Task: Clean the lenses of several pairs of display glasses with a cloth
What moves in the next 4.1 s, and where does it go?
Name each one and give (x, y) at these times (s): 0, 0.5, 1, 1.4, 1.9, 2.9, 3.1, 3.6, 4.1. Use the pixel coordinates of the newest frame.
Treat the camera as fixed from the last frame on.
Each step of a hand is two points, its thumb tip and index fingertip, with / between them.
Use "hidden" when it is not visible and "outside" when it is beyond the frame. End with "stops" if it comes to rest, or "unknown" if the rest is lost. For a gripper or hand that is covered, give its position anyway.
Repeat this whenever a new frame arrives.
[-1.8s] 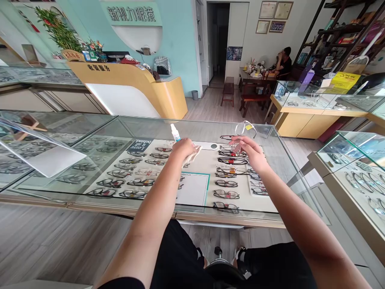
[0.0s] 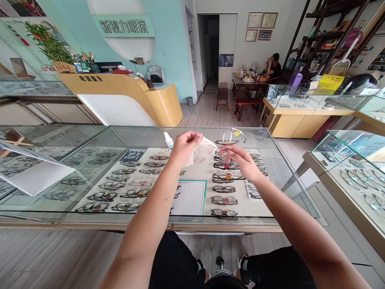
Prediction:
beige cleaning cloth: (203, 149) (209, 154) (209, 155) (211, 155) (217, 154) (221, 146) (222, 147) (223, 144) (224, 143)
clear-framed glasses with yellow tag: (230, 148) (232, 145) (229, 147) (228, 147) (239, 139) (227, 148) stops
left hand: (205, 135)/(201, 136) (215, 141)/(211, 142) (214, 140)/(212, 142) (214, 140)/(211, 142) (214, 140)/(212, 142) (218, 142)/(211, 146) (221, 144)/(213, 147) (227, 147)/(217, 151) (228, 149)/(219, 153)
right hand: (226, 150)/(219, 151) (229, 149)/(222, 150) (227, 154)/(218, 155) (224, 156)/(218, 159) (238, 147)/(230, 151) (225, 152)/(218, 160) (223, 154)/(218, 163) stops

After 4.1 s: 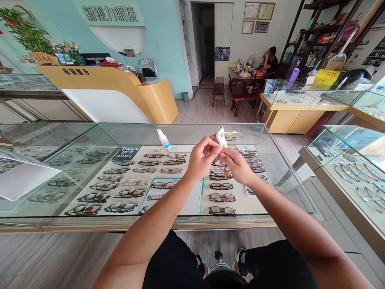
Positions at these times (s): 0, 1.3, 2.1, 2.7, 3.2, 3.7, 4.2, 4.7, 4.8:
left hand: (225, 147)/(216, 151) (225, 145)/(220, 147) (224, 149)/(219, 146) (226, 151)/(218, 153) (226, 148)/(219, 151) (223, 145)/(221, 149) (215, 141)/(215, 151) (220, 150)/(219, 147) (222, 150)/(219, 146)
right hand: (219, 152)/(217, 163) (221, 152)/(217, 163) (220, 152)/(215, 165) (219, 154)/(215, 167) (218, 156)/(216, 170) (218, 158)/(217, 172) (220, 155)/(218, 169) (224, 152)/(220, 164) (223, 153)/(219, 164)

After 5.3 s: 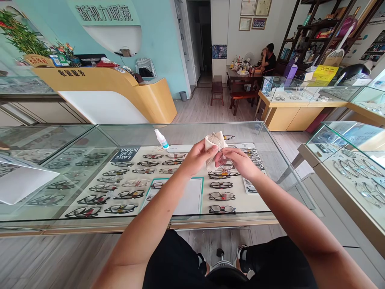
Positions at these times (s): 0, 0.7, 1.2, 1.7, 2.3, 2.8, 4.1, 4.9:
beige cleaning cloth: (215, 144) (215, 144) (214, 145) (214, 147) (213, 146) (214, 145) (212, 152) (218, 155)
clear-framed glasses with yellow tag: (220, 152) (221, 152) (220, 152) (220, 151) (221, 151) (219, 152) (220, 150) (227, 137)
left hand: (221, 146)/(217, 149) (221, 149)/(217, 147) (224, 148)/(216, 149) (214, 140)/(210, 152) (217, 150)/(215, 148) (224, 150)/(217, 151) (220, 144)/(212, 151) (215, 141)/(217, 152)
right hand: (221, 151)/(216, 163) (221, 150)/(217, 162) (218, 153)/(216, 167) (216, 156)/(215, 171) (222, 152)/(220, 166) (219, 153)/(216, 166) (218, 156)/(214, 169) (233, 138)/(223, 147)

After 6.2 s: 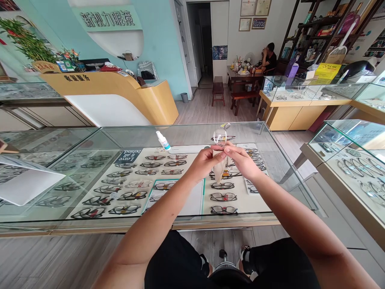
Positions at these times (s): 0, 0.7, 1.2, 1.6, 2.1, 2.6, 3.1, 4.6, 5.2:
beige cleaning cloth: (219, 167) (221, 160) (221, 161) (218, 164) (218, 163) (222, 163) (220, 162) (215, 158) (207, 158)
clear-framed glasses with yellow tag: (220, 141) (225, 139) (225, 139) (224, 140) (224, 141) (224, 139) (224, 139) (225, 139) (233, 137)
left hand: (230, 155)/(227, 156) (232, 160)/(229, 153) (225, 150)/(224, 158) (223, 148)/(222, 159) (226, 150)/(227, 156) (232, 161)/(231, 150) (230, 154)/(227, 156) (220, 146)/(221, 158) (209, 136)/(211, 143)
right hand: (223, 147)/(216, 159) (227, 143)/(217, 146) (226, 143)/(216, 148) (225, 145)/(213, 149) (224, 147)/(212, 152) (226, 145)/(219, 152) (224, 144)/(211, 147) (222, 151)/(210, 146) (234, 136)/(224, 141)

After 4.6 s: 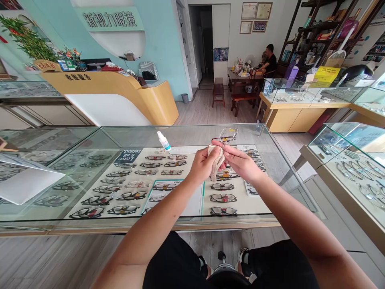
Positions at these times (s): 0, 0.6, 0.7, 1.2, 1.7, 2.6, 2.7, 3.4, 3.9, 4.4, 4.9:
beige cleaning cloth: (216, 159) (208, 158) (202, 154) (187, 157) (178, 166) stops
clear-framed glasses with yellow tag: (226, 140) (234, 138) (234, 137) (232, 139) (226, 144) (218, 137) (219, 137) (236, 62) (233, 75) (228, 78) (235, 78)
left hand: (221, 147)/(222, 159) (210, 137)/(211, 144) (207, 134)/(204, 144) (189, 147)/(187, 144) (215, 148)/(208, 129) (212, 141)/(197, 127) (213, 139)/(197, 125) (226, 84)/(175, 20) (225, 95)/(193, 52) (218, 95)/(193, 59) (226, 95)/(202, 60)
right hand: (223, 152)/(211, 147) (235, 138)/(225, 143) (236, 136)/(226, 141) (235, 138)/(229, 149) (230, 147)/(227, 158) (227, 150)/(238, 133) (230, 147)/(241, 131) (262, 88)/(287, 35) (253, 94)/(270, 58) (246, 96)/(262, 60) (248, 96)/(260, 68)

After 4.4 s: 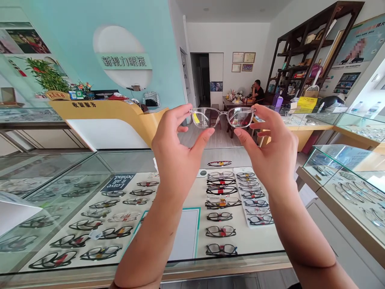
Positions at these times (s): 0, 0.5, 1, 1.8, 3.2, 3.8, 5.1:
clear-framed glasses with yellow tag: (223, 117) (228, 117) (230, 119) (231, 119) (222, 116) stops
left hand: (214, 131)/(194, 105) (221, 130)/(201, 105) (223, 132)/(204, 107) (225, 131)/(205, 109) (213, 127)/(195, 105) (217, 128)/(196, 106) (215, 130)/(195, 107)

